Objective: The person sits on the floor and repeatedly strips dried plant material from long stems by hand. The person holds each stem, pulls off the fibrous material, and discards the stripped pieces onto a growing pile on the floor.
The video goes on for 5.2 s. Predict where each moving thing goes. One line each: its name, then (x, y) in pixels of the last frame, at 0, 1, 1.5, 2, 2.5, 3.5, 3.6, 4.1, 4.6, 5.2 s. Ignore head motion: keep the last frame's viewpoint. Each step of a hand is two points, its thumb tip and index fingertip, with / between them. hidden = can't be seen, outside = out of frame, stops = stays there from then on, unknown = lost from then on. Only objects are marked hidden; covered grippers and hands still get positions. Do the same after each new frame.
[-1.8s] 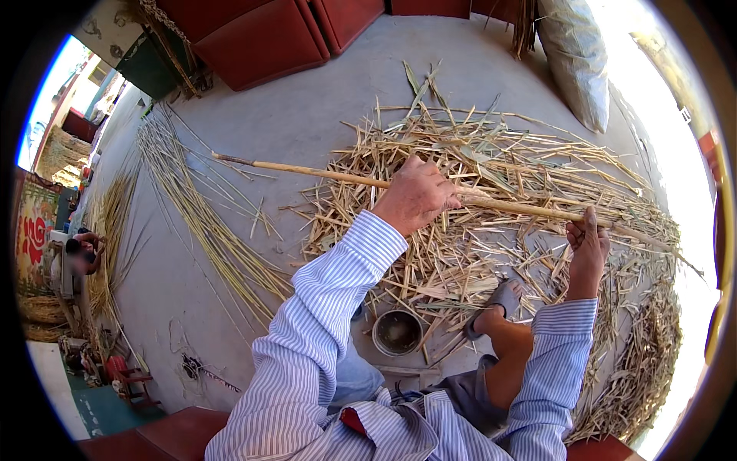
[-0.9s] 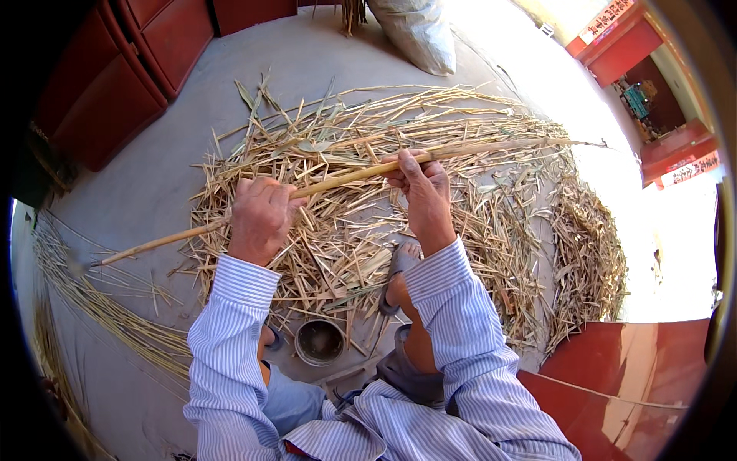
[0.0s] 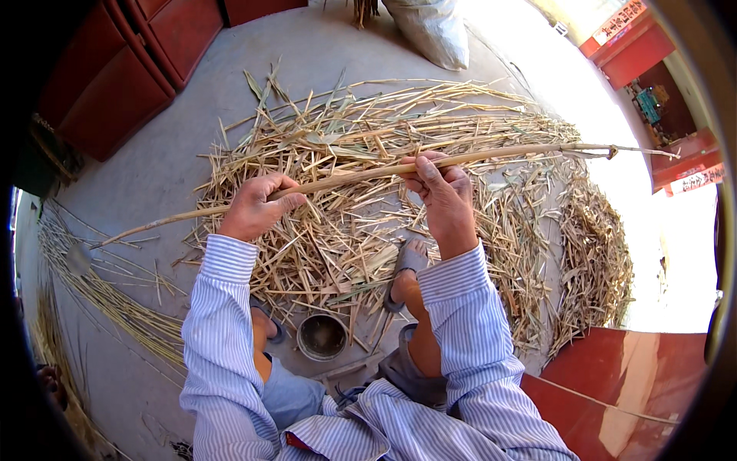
long dried reed stem: (363, 175) (373, 183) (372, 173) (383, 183) (363, 179) (368, 175) (367, 174) (371, 180) (372, 164) (391, 174)
left hand: (303, 201)/(294, 194) (194, 149)/(196, 154) (317, 199)/(306, 182) (338, 202)/(318, 177) (210, 147)/(211, 153) (297, 166)/(280, 161) (310, 184)/(294, 182) (296, 197)/(289, 193) (311, 182)/(300, 160) (326, 193)/(314, 180)
right hand: (425, 158)/(417, 156) (440, 166)/(435, 160) (446, 154)/(440, 152) (447, 156)/(442, 158) (465, 152)/(457, 159) (465, 150)/(457, 161) (466, 149)/(457, 160) (469, 150)/(462, 155) (480, 152)/(472, 153) (474, 151)/(469, 157)

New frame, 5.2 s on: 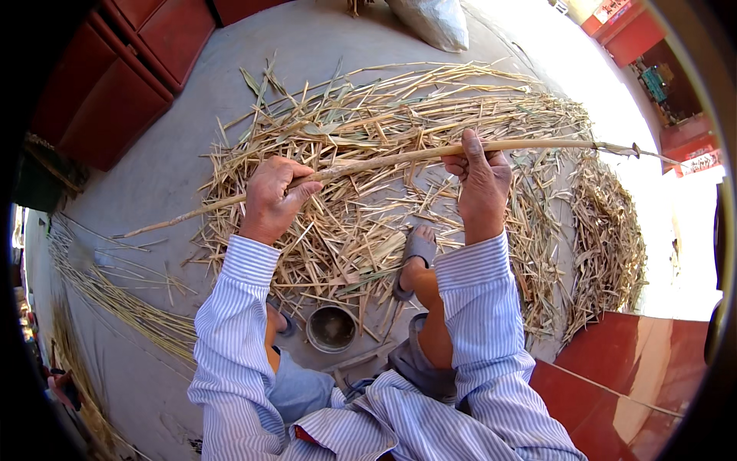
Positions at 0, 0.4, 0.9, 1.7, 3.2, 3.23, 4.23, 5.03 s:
long dried reed stem: (386, 160) (377, 161) (404, 147) (390, 141) (398, 160) (399, 161) (397, 165) (397, 167)
left hand: (320, 185)/(307, 172) (267, 142)/(249, 139) (299, 172)/(288, 157) (264, 172)/(255, 157) (329, 174)/(320, 152) (331, 175)/(324, 155) (308, 176)/(292, 153) (318, 170)/(308, 155)
right hand: (473, 132)/(468, 138) (473, 136)/(465, 141) (431, 133)/(421, 137) (453, 139)/(446, 127) (464, 154)/(459, 155) (466, 154)/(461, 155) (495, 150)/(490, 152) (501, 148)/(496, 160)

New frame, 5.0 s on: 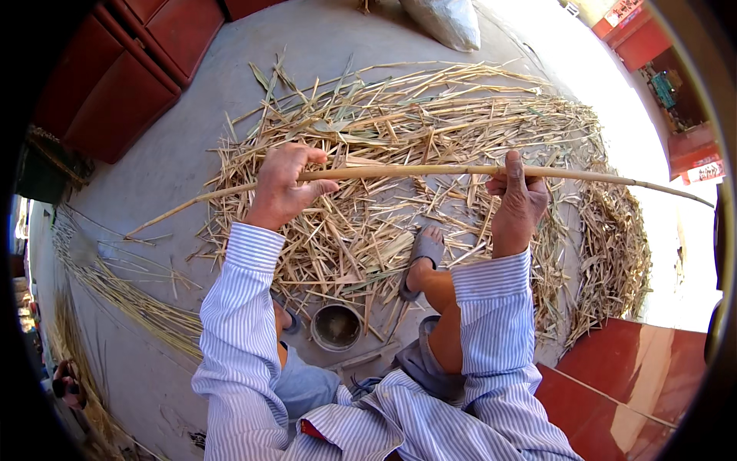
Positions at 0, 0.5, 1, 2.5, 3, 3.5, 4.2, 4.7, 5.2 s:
long dried reed stem: (409, 169) (416, 184) (406, 190) (380, 161) (368, 153) (344, 171) (371, 176) (387, 178) (405, 177)
left hand: (328, 170)/(317, 155) (317, 162)/(311, 157) (336, 192)/(320, 178) (324, 178)/(316, 163) (342, 280)/(336, 274) (337, 337)/(339, 331) (316, 207)/(306, 177) (332, 186)/(323, 174) (348, 192)/(338, 181)
right hand: (514, 153)/(508, 165) (525, 158)/(516, 173) (540, 161)/(522, 173) (409, 146)/(396, 148) (450, 141)/(440, 140) (433, 157)/(427, 155) (381, 175)/(386, 167) stops

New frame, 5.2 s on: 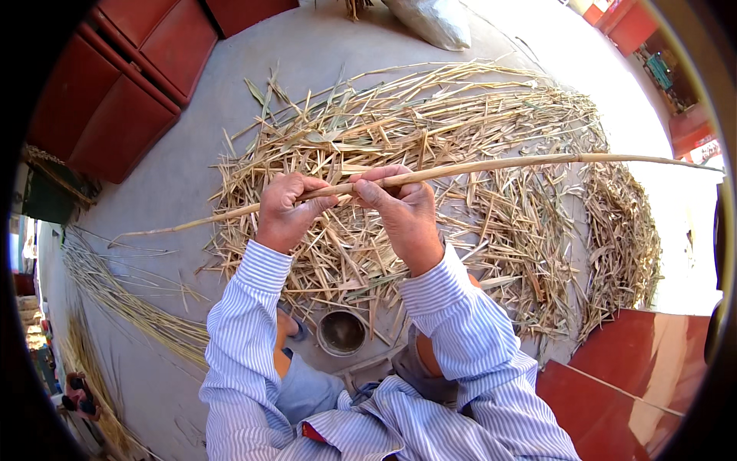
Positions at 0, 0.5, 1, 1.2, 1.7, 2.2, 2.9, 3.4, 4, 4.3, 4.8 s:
long dried reed stem: (386, 182) (368, 179) (360, 179) (367, 180) (377, 180) (378, 164) (371, 164) (380, 165) (362, 169) (371, 168) (360, 167)
left hand: (333, 201)/(324, 191) (265, 186)/(253, 178) (308, 204)/(302, 194) (304, 205)/(298, 194) (234, 168)/(222, 165) (286, 203)/(276, 191) (289, 194)/(279, 178) (269, 146)/(265, 141) (307, 185)/(301, 175) (260, 156)/(257, 156) (292, 193)/(281, 186)
right hand: (361, 185)/(363, 179) (400, 166)/(398, 163) (416, 162)/(415, 158) (417, 166)/(417, 161) (458, 150)/(456, 150) (442, 141)/(437, 142) (429, 149)/(422, 145) (428, 150)/(424, 152) (445, 149)/(442, 153) (458, 149)/(453, 152) (467, 142)/(459, 142)

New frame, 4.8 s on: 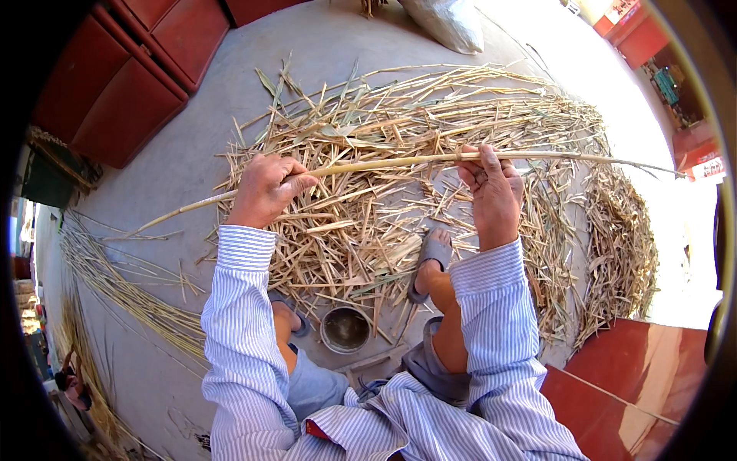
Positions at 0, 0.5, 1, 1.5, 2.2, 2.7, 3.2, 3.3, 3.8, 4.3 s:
long dried reed stem: (386, 163) (379, 167) (383, 170) (388, 167) (377, 171) (371, 164) (366, 161) (357, 160) (271, 169) (352, 165)
left hand: (313, 184)/(301, 176) (343, 188)/(328, 177) (371, 183)/(361, 173) (345, 184)/(334, 168) (305, 166)/(287, 151) (279, 188)/(272, 179) (347, 170)/(339, 163) (344, 170)/(335, 162) (361, 175)/(350, 163) (331, 176)/(323, 165)
right hand: (492, 146)/(482, 145) (430, 148)/(419, 151) (435, 155)/(425, 154) (448, 155)/(440, 154) (449, 153)/(441, 154) (472, 148)/(462, 144) (413, 166)/(409, 148) (419, 166)/(416, 142) (441, 159)/(432, 154) (450, 159)/(441, 158)

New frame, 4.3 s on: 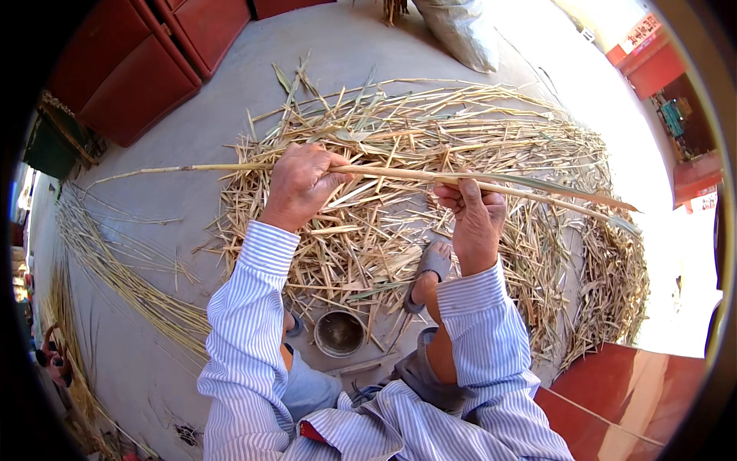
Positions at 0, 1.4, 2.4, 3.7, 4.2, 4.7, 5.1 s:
long dried reed stem: (374, 171) (376, 181) (390, 178) (366, 178) (336, 176) (278, 183) (342, 175)
left hand: (352, 179)/(346, 167) (300, 160)/(284, 149) (355, 192)/(342, 183) (343, 192)/(334, 174) (346, 186)/(329, 171) (341, 195)/(328, 183) (331, 184)/(322, 178)
right hand: (468, 176)/(460, 174) (472, 173)/(468, 172) (444, 169)/(430, 173) (475, 164)/(464, 173) (485, 164)/(476, 171) (435, 164)/(423, 166) (405, 178)/(403, 157)

